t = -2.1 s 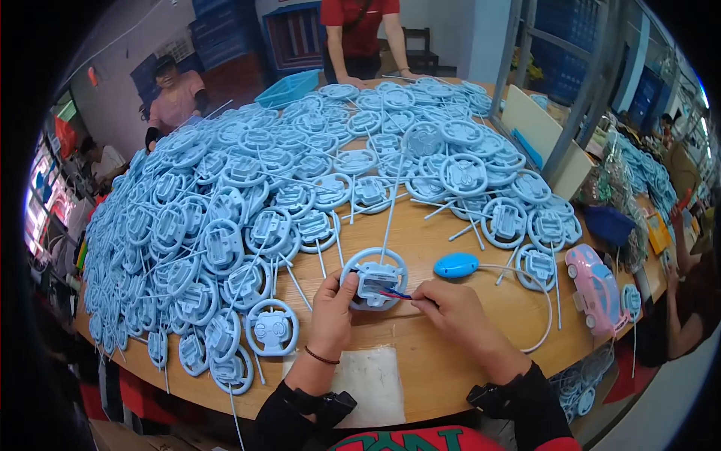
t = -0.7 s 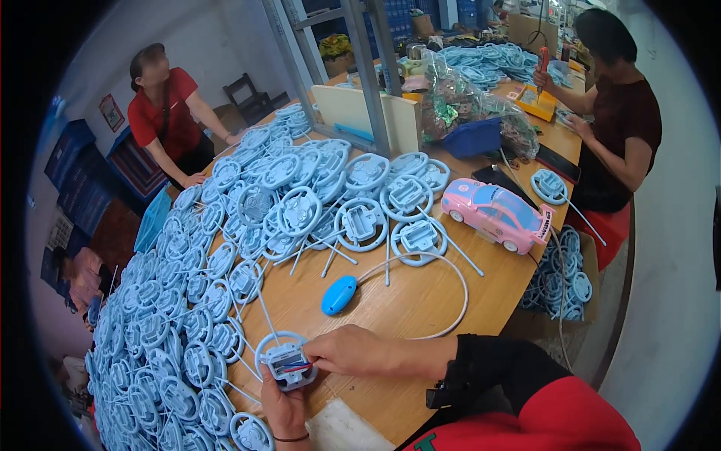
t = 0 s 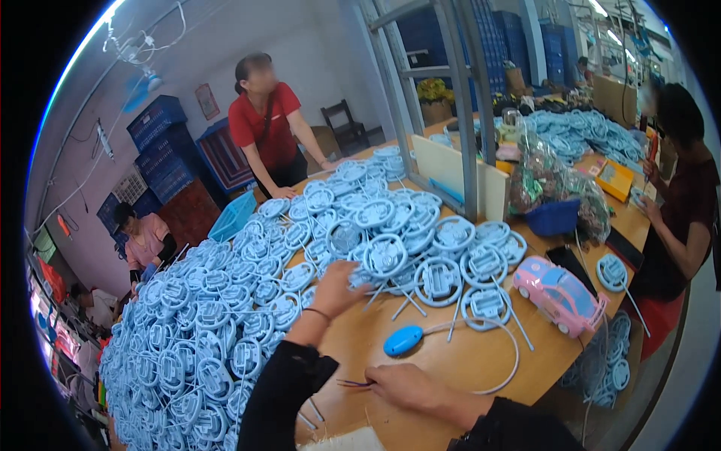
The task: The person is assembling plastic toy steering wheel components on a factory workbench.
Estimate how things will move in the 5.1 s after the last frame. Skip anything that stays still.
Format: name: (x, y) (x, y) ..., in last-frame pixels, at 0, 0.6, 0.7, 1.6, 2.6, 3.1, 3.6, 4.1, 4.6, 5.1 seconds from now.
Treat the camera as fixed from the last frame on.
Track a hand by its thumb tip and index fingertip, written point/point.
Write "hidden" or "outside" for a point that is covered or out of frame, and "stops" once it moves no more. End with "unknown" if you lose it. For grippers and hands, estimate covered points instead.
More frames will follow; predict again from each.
light blue toy steering wheel: (384, 256) (278, 223) (253, 267) (327, 374) (335, 377) (337, 377) (333, 379) (342, 376) (337, 379) (336, 378)
white cable with red and blue test leads: (360, 384) (362, 368) (366, 357) (360, 378) (350, 388) (352, 387) (349, 390) (357, 387) (350, 388) (349, 389)
left hand: (359, 286)/(350, 267) (288, 255)/(282, 249) (264, 293)/(268, 283) (308, 377)/(310, 366) (308, 380)/(319, 369) (313, 382)/(318, 370) (312, 381)/(322, 372) (318, 379)/(329, 369) (316, 380)/(332, 371) (311, 381)/(328, 369)
right hand: (370, 388)/(372, 382) (369, 377)/(373, 368) (367, 375)/(369, 367) (371, 377)/(375, 373) (362, 390)/(368, 383) (365, 388)/(372, 381) (364, 391)/(368, 385) (367, 383)/(378, 379) (365, 387)/(375, 382) (361, 389)/(370, 383)

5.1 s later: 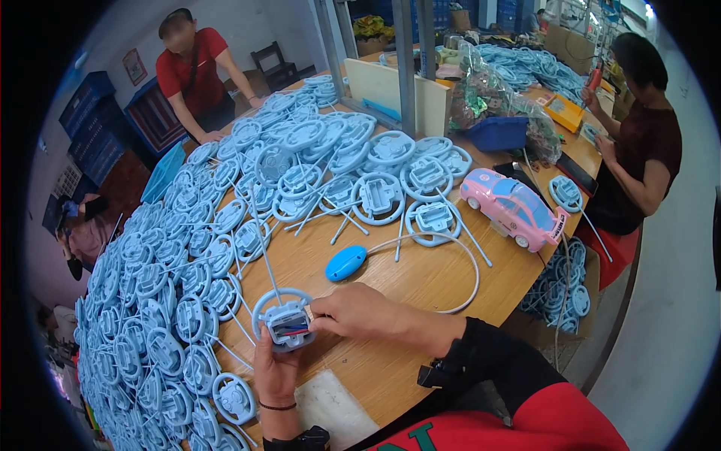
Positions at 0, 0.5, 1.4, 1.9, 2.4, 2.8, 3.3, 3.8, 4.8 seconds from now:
right hand: (313, 327)/(321, 319) (311, 337)/(319, 329) (312, 327)/(319, 319) (315, 325)/(315, 315) (328, 327)/(298, 324) (330, 324)/(303, 318) (329, 327)/(298, 322) (313, 332)/(292, 330) (313, 324)/(302, 299)

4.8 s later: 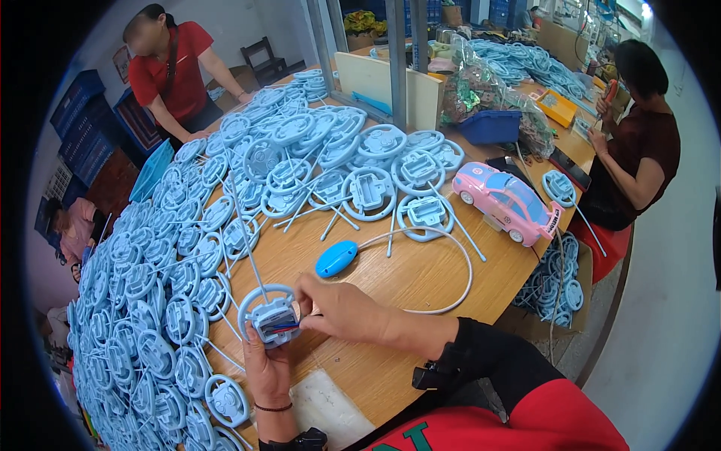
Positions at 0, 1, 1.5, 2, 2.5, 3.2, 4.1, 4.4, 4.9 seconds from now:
light blue toy steering wheel: (270, 317) (293, 324) (295, 319) (236, 306) hidden hidden hidden hidden hidden
light blue toy steering wheel: (217, 214) (217, 214) (217, 214) (217, 214) (217, 214) (222, 188) (278, 302) (288, 312) (297, 311)
white cable with red and blue test leads: (288, 326) (304, 337) (305, 333) (307, 321) (307, 315) (309, 288) (310, 279) (310, 318) (310, 322)
left hand: (246, 330)/(258, 311) (267, 332)/(274, 321) (270, 328)/(276, 317) (204, 312)/(211, 302) (207, 236)/(204, 230) (222, 214)/(219, 217) (257, 317)/(265, 306) (263, 320)/(270, 311) (275, 318)/(280, 309)
right hand: (305, 322)/(294, 297) (314, 342)/(301, 321) (315, 336)/(309, 311) (319, 329)/(326, 316) (317, 319)/(328, 313) (318, 300)/(323, 294) (315, 284)/(314, 273) (323, 319)/(310, 271) (321, 323)/(314, 273)

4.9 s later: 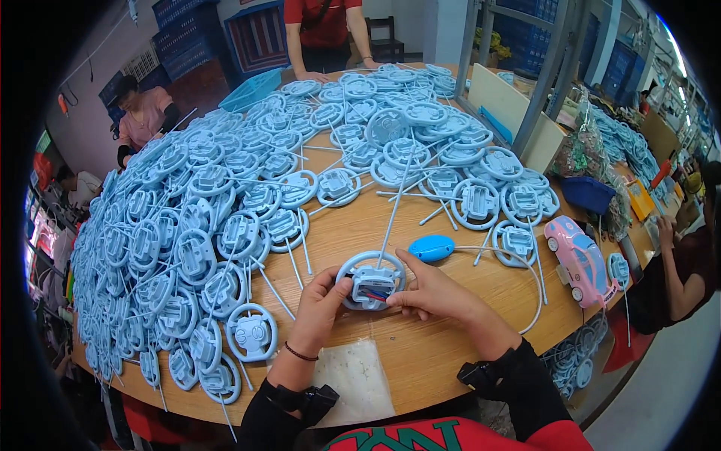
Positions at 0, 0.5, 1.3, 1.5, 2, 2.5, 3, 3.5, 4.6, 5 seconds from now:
light blue toy steering wheel: (371, 282) (375, 276) (367, 277) (365, 276) hidden hidden hidden (367, 268) (360, 273) (358, 275)
left hand: (349, 279)/(355, 273) (339, 294)/(345, 281) (350, 305)/(335, 279) (345, 307)/(331, 280) (340, 304)/(327, 276) (338, 301)/(332, 284) (324, 288)/(330, 279) (326, 290)/(338, 286) (330, 288)/(336, 279) (332, 285)/(340, 278)
right hand: (393, 302)/(400, 254) (385, 304)/(386, 283) (383, 312)/(388, 307) (383, 311)/(385, 317) (376, 309)/(375, 309) (381, 304)/(382, 300) (374, 304)/(382, 301) (384, 300)/(391, 297) (406, 291)/(408, 281) (384, 302)/(389, 298)

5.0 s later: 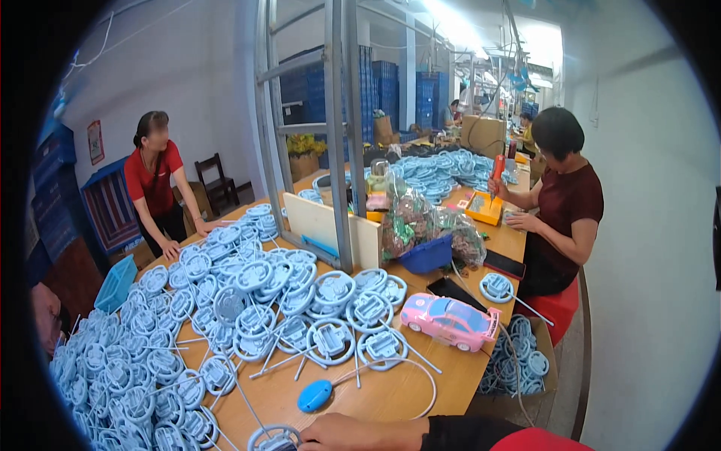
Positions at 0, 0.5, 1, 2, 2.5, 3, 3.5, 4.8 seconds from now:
light blue toy steering wheel: (276, 441) (278, 448) (281, 450) (279, 450) outside outside stops

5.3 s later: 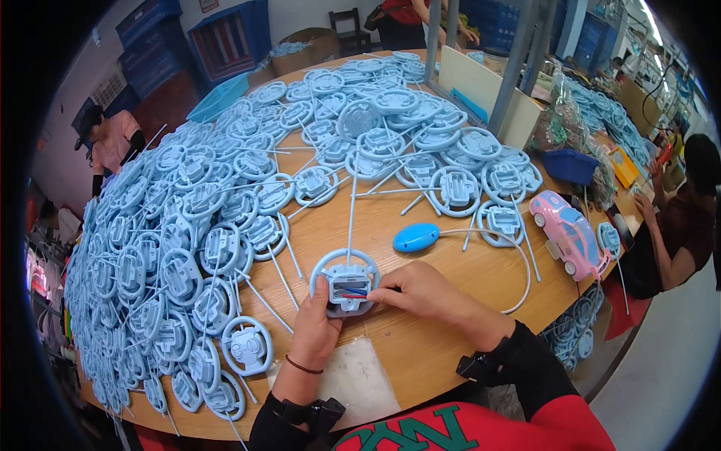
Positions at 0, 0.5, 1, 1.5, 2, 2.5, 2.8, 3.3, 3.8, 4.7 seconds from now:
light blue toy steering wheel: (345, 283) (346, 282) (151, 178) hidden hidden hidden hidden hidden hidden hidden
light blue toy steering wheel: (314, 186) (314, 186) (314, 186) (314, 186) (321, 183) (320, 180) (322, 213) (362, 278) (345, 294) (350, 279)
white cable with red and blue test leads: (358, 294) (359, 294) (359, 289) (364, 294) (361, 292) (356, 278) (366, 249) (370, 250) (362, 276) (364, 293)
left hand: (317, 276)/(344, 273) (317, 277)/(339, 270) (136, 193)/(154, 179) (324, 171)/(321, 167) (314, 177)/(310, 165) (322, 187)/(308, 159) (331, 223)/(304, 187) (370, 296)/(341, 257) (318, 286)/(325, 282) (324, 282)/(326, 273)
right hand: (374, 296)/(385, 297) (373, 300)/(383, 299) (377, 294)/(388, 293) (376, 298)/(389, 297) (375, 296)/(389, 294) (372, 284)/(384, 286) (381, 260)/(373, 262) (382, 257)/(381, 280) (375, 286)/(369, 272) (380, 294)/(387, 252)

